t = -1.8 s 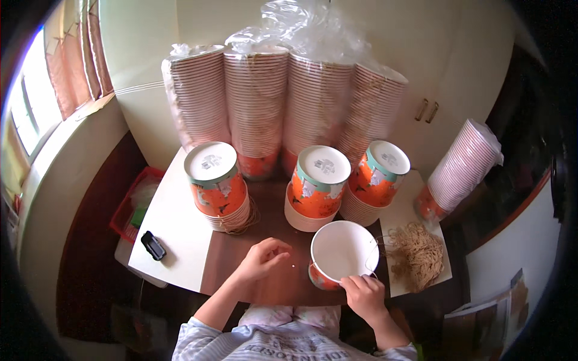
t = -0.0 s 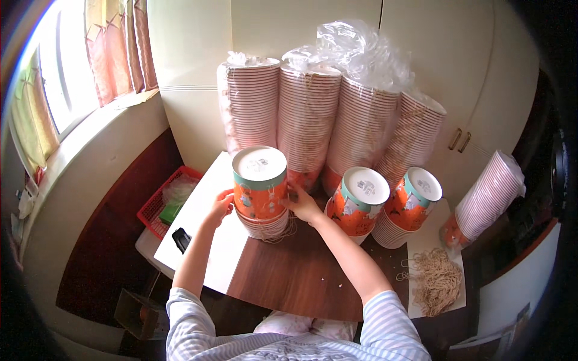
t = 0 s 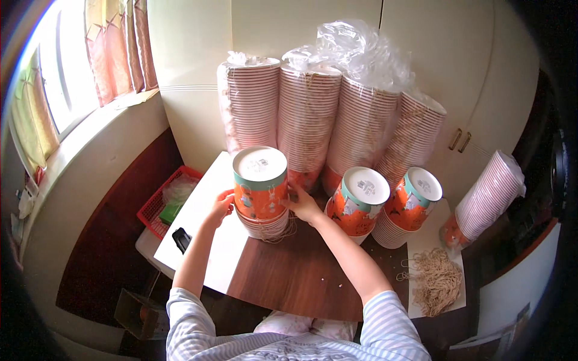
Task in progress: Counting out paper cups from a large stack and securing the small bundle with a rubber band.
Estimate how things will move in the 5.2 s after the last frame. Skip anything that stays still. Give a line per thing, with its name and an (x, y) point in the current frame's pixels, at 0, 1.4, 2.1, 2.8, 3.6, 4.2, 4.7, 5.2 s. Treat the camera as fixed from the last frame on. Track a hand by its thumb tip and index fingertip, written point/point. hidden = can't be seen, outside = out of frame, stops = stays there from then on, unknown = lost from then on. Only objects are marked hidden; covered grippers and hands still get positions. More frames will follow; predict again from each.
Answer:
orange printed paper cup: (358, 200) (357, 200) (364, 189) (364, 270) (355, 271) (284, 268) (267, 275) (290, 270)
left hand: (233, 193)/(238, 191) (295, 264)/(299, 256) (327, 248)/(337, 232) (329, 268)/(336, 255) (323, 279)/(327, 264) (328, 277)/(329, 265) (334, 285)/(334, 272) (312, 282)/(314, 270)
right hand: (280, 201)/(290, 180) (360, 204)/(366, 203) (374, 189)/(382, 190) (395, 279)/(391, 268) (398, 278)/(396, 274) (368, 298)/(371, 288) (331, 293)/(333, 286) (343, 288)/(348, 281)

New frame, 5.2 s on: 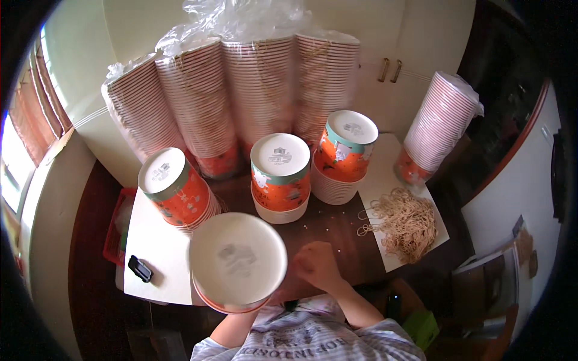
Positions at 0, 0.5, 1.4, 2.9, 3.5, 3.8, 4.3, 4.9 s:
orange printed paper cup: (238, 264) (283, 254) (293, 251) stops
thin tan string: hidden (362, 234) (346, 247) (312, 258) (315, 236) (311, 232) (310, 250) (317, 240)
left hand: (261, 270)/(261, 255) (250, 267)/(249, 242) (287, 285)/(293, 278) (299, 296)/(294, 278) (271, 268)/(281, 275) (257, 262)/(268, 271) (271, 268)/(268, 269) (252, 258)/(255, 260)
right hand: (296, 267)/(298, 258) (362, 235)/(362, 230) (363, 236)/(361, 233) (331, 257)/(326, 245) (352, 227)/(348, 199) (348, 227)/(349, 201) (284, 269)/(272, 248) (270, 256)/(271, 254)

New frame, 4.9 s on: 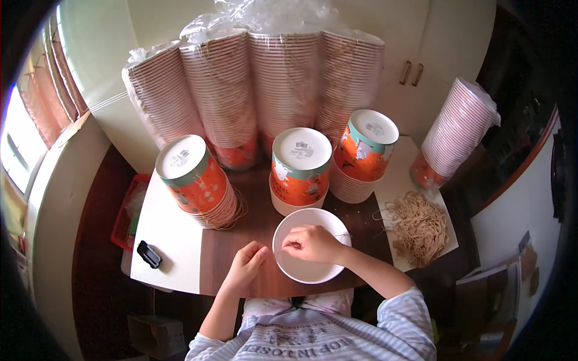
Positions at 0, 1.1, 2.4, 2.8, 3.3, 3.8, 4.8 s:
thin tan string: (334, 236) (334, 239) (292, 243) (287, 246) (278, 258) (277, 244) (276, 247)
left hand: (267, 250)/(270, 253) (275, 261)/(273, 254) (282, 247)/(285, 240) (282, 252)/(284, 250) (271, 250)/(271, 248) (272, 255)/(270, 249) (272, 259)/(270, 254)
right hand: (286, 249)/(287, 247) (283, 253)/(285, 250) (300, 248)/(297, 241) (294, 255)/(291, 249) (282, 274)/(284, 271) (282, 250)/(281, 243) (282, 250)/(283, 246)

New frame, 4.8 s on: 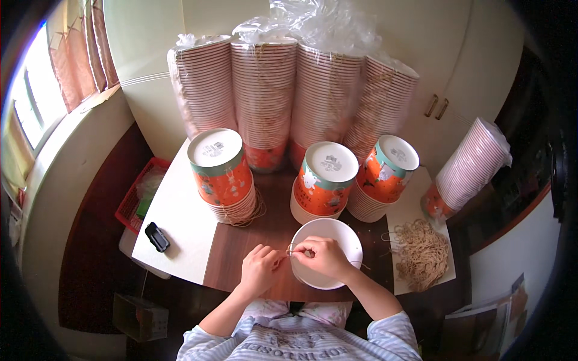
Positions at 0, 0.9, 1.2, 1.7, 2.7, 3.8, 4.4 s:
left hand: (284, 261)/(283, 256) (286, 255)/(287, 247) (288, 256)/(288, 249) (287, 255)/(286, 250) (288, 253)/(292, 252) (274, 240)/(272, 243) (281, 247)/(279, 246)

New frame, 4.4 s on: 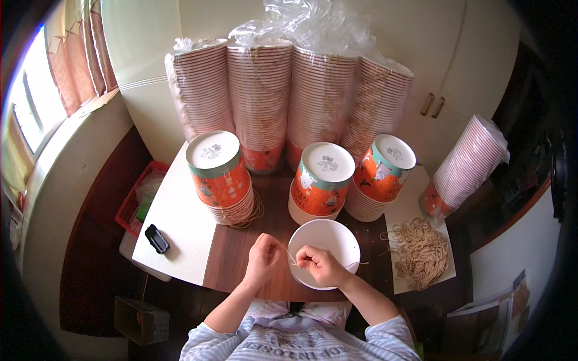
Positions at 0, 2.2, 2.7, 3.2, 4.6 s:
orange printed paper cup: (324, 255) (317, 255) (329, 248) (329, 244) (333, 263)
thin tan string: (291, 257) (289, 299) (307, 296) (303, 302) (340, 284)
left hand: (278, 247)/(276, 246) (285, 277)/(287, 278) (310, 279)/(309, 280) (314, 275)/(311, 275) (326, 291)/(334, 283)
right hand: (297, 262)/(300, 262) (297, 325)/(299, 327) (307, 326)/(310, 326) (303, 327)/(306, 328) (382, 245)/(371, 254)

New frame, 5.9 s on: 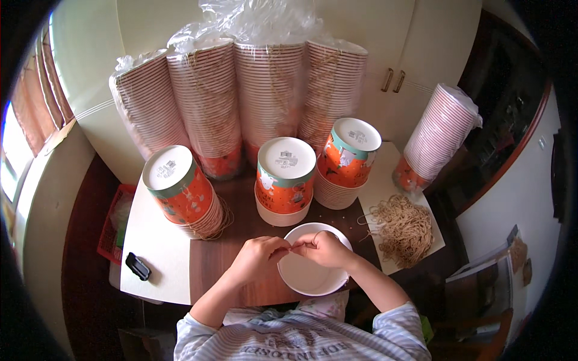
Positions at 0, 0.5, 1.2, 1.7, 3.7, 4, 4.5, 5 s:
thin tan string: (292, 247) (291, 238) (293, 235) (291, 236) (294, 242) (298, 240) stops
left hand: (287, 253)/(286, 247) (286, 245)/(284, 241) (285, 233)/(285, 231) (282, 229)/(286, 229) (260, 275)/(263, 279) (281, 247)/(283, 239) (289, 250)/(288, 247) (282, 247)/(282, 247)
right hand: (295, 251)/(292, 249) (295, 244)/(293, 242) (295, 240)/(296, 240) (295, 240)/(296, 242) (305, 256)/(297, 229) (307, 235)/(296, 225) (299, 247)/(291, 240) (301, 250)/(304, 247)

